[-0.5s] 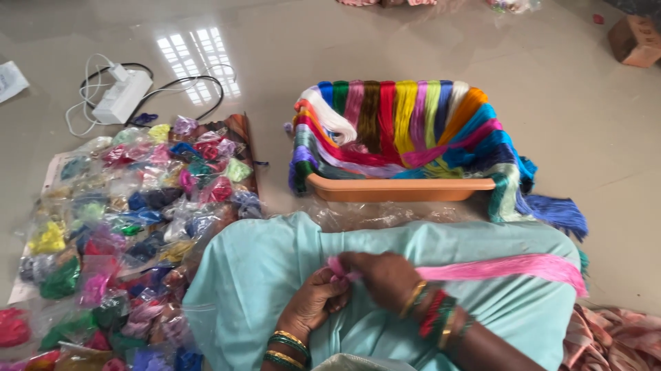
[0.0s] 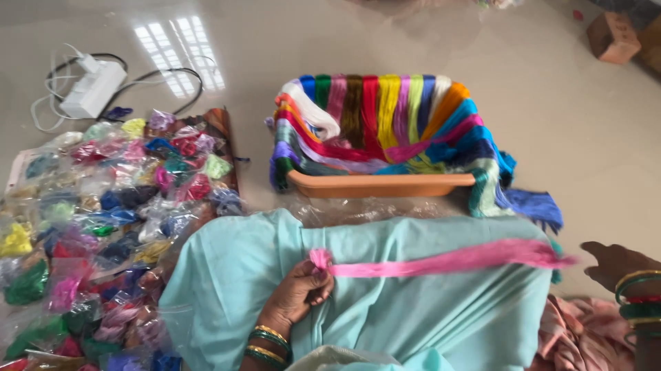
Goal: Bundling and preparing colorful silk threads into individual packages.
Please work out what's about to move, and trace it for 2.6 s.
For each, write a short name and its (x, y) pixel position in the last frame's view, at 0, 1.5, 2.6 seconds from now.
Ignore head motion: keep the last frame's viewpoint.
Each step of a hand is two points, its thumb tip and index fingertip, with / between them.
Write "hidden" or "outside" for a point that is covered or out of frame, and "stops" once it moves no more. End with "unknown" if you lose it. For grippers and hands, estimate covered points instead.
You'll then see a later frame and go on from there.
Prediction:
pink silk thread bundle: (446, 263) (479, 254) (459, 264)
right hand: (586, 262)/(578, 238) (421, 242)/(412, 218) (391, 270)/(384, 235)

